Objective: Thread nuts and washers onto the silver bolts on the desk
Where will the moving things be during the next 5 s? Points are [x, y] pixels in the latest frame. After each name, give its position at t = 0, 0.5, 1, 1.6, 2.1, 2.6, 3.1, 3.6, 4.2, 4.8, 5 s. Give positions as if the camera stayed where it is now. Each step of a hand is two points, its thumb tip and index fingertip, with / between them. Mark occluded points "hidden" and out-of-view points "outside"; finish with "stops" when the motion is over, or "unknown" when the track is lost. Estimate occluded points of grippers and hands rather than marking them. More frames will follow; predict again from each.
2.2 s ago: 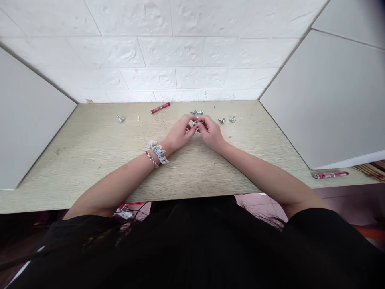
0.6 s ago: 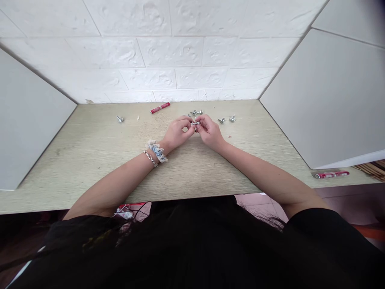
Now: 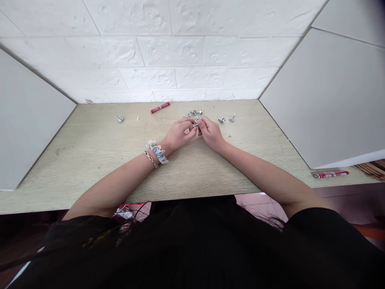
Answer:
left hand: [195, 128]/[191, 134] [195, 128]/[190, 134] [194, 128]/[189, 134] [194, 127]/[189, 133] [195, 127]/[190, 132] [197, 128]/[200, 123] [198, 127]/[195, 124] [198, 126]/[188, 136] [194, 124]/[184, 134] stops

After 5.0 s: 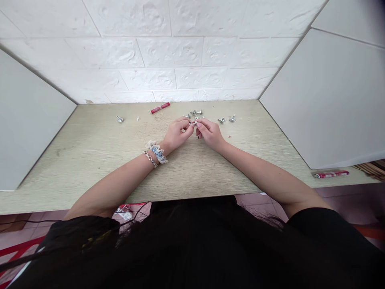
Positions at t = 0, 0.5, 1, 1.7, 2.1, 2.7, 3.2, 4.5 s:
right hand: [197, 122]/[192, 126] [198, 124]/[193, 126] [196, 123]/[194, 129] [195, 125]/[192, 124] [194, 126]/[191, 127] stops

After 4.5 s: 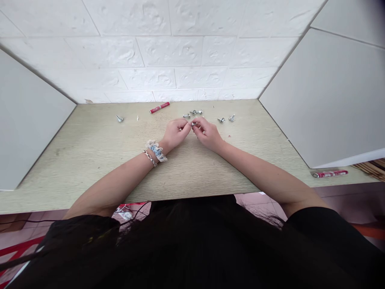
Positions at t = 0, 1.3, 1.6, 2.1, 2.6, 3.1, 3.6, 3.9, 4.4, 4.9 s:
right hand: [192, 127]/[191, 125] [189, 129]/[191, 125] [199, 118]/[196, 128] [195, 122]/[195, 130] [194, 124]/[195, 131] [190, 130]/[190, 127] [190, 129]/[189, 128] [191, 128]/[190, 126] [192, 127]/[191, 128] [191, 132]/[191, 127]

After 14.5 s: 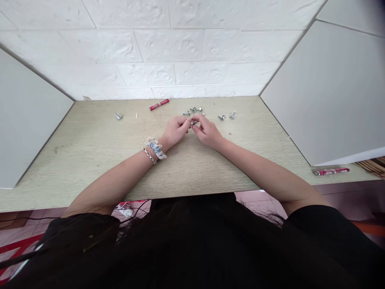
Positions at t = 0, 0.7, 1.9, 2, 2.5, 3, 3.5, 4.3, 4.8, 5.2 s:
silver bolt with nut and washer: [193, 123] [193, 123] [194, 123] [194, 123] [193, 123] [191, 125] [155, 100] [138, 106] [127, 110] [127, 110]
left hand: [191, 119]/[186, 132] [192, 119]/[186, 133] [192, 119]/[186, 133] [192, 119]/[186, 133] [194, 120]/[185, 134] [194, 129]/[195, 124] [160, 102]/[162, 100] [130, 109]/[132, 107] [148, 103]/[155, 98] [186, 119]/[193, 116]
right hand: [191, 125]/[189, 122] [192, 125]/[191, 127] [191, 125]/[190, 125] [191, 126]/[189, 124] [192, 123]/[191, 129] [194, 121]/[195, 130] [192, 125]/[192, 129] [194, 127]/[192, 129] [200, 123]/[195, 116] [197, 125]/[194, 128]

